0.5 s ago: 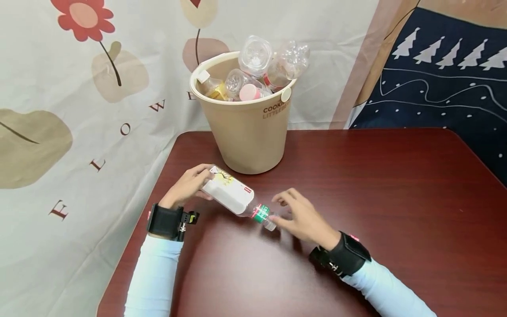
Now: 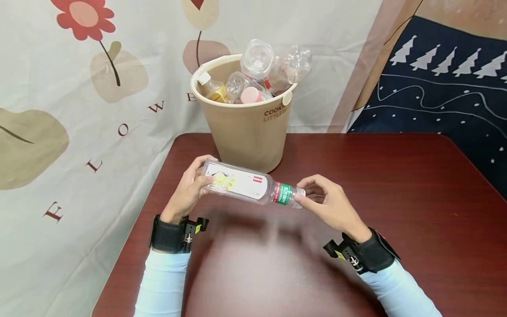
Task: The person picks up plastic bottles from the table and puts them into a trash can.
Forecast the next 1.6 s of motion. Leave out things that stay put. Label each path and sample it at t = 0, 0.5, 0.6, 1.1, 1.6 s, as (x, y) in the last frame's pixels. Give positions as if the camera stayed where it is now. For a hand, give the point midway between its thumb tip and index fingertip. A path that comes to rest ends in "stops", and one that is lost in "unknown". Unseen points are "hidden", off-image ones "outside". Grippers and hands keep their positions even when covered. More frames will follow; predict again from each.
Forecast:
clear plastic bottle with white and yellow label: (249, 185) (211, 138) (200, 125) (180, 71) (208, 65)
left hand: (214, 170) (164, 141) (154, 128) (154, 66) (204, 59)
right hand: (299, 194) (319, 185) (324, 184) (341, 165) (352, 159)

